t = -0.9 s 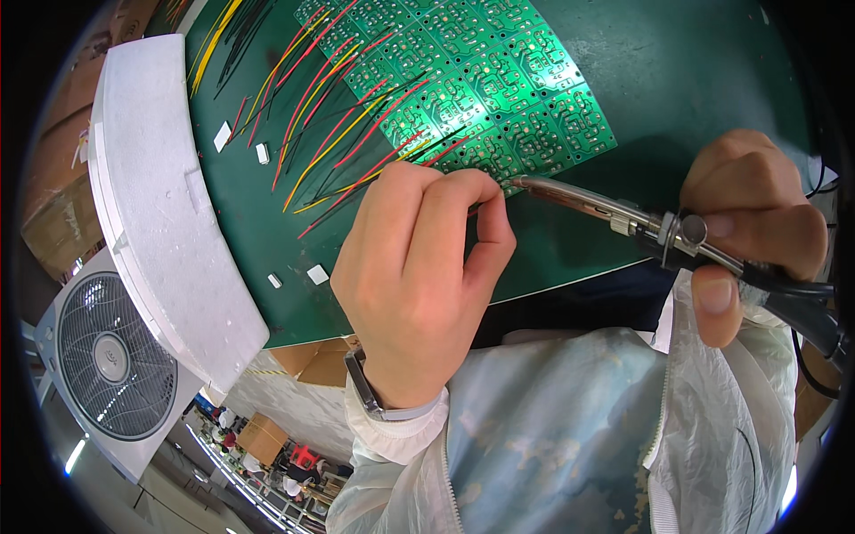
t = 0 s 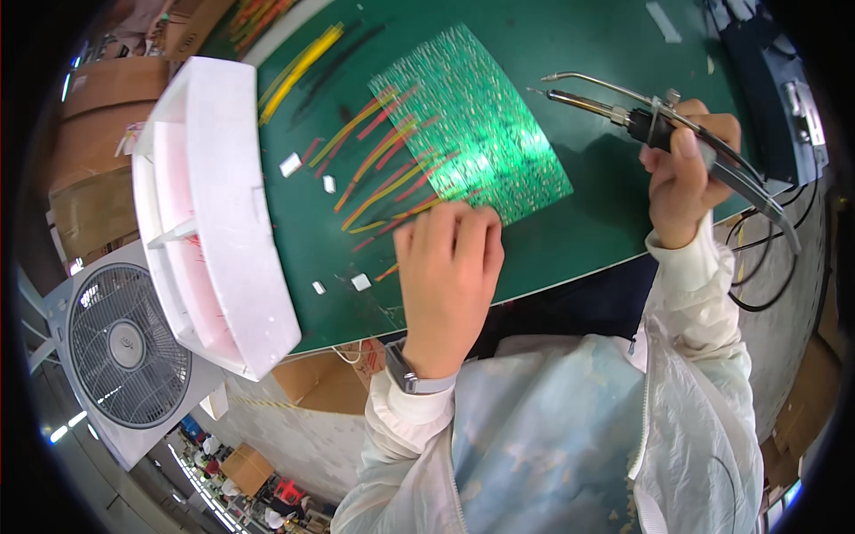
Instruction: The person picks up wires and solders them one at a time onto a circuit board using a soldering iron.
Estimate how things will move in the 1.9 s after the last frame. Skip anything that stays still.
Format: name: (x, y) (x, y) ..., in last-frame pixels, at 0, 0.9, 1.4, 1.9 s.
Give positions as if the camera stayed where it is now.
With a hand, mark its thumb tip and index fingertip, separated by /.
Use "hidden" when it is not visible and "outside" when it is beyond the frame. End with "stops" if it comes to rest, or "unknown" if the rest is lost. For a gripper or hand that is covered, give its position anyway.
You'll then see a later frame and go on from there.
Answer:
soldering iron with solder feeder: (661, 131) outside outside outside
left hand: (487, 234)/(490, 224) (306, 76)/(301, 68) (329, 59)/(327, 57) (351, 51)/(347, 52)
right hand: (676, 132)/(682, 124) outside outside outside

